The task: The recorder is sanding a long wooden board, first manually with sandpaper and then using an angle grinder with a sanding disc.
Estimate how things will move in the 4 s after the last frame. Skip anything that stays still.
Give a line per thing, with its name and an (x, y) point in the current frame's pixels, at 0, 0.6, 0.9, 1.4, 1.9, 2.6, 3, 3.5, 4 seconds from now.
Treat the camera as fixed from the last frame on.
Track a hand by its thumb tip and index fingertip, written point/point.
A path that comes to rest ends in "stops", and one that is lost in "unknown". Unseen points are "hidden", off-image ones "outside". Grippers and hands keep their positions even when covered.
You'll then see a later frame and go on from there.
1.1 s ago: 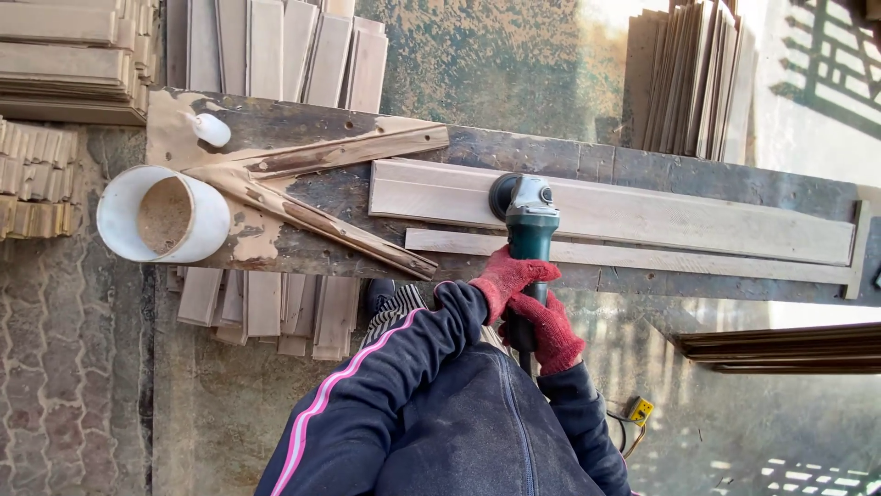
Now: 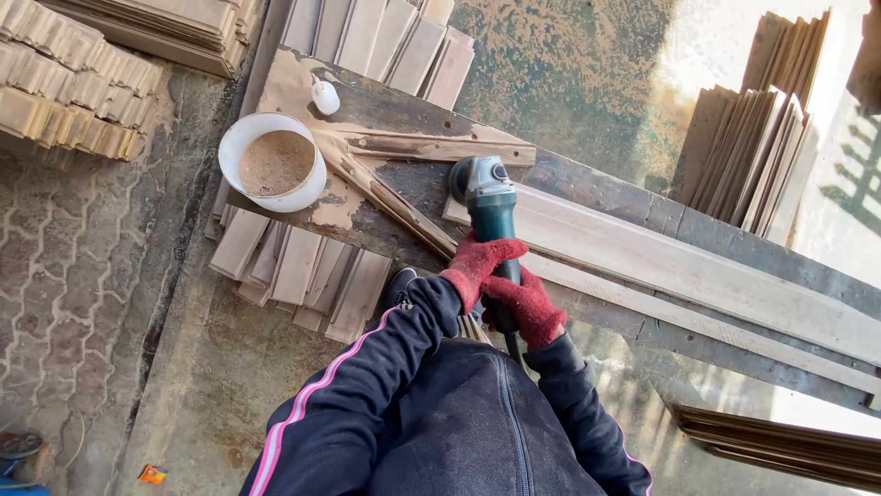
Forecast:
teal angle grinder with sanding disc: (493, 225) (487, 241) (507, 243) (595, 268) (574, 265) (568, 259) (485, 231) (582, 274) (530, 262)
left hand: (513, 243)/(498, 233) (512, 259)/(494, 249) (529, 267)/(511, 254) (601, 300)/(585, 280) (594, 296)/(574, 278) (582, 286)/(561, 270) (507, 254)/(488, 242) (590, 303)/(575, 283) (547, 287)/(529, 267)
right hand: (484, 283)/(494, 279) (484, 300)/(495, 297) (502, 303)/(510, 299) (552, 313)/(560, 314) (550, 317)/(559, 315) (537, 313)/(547, 312) (467, 286)/(479, 283) (549, 320)/(556, 320) (510, 311)/(518, 309)

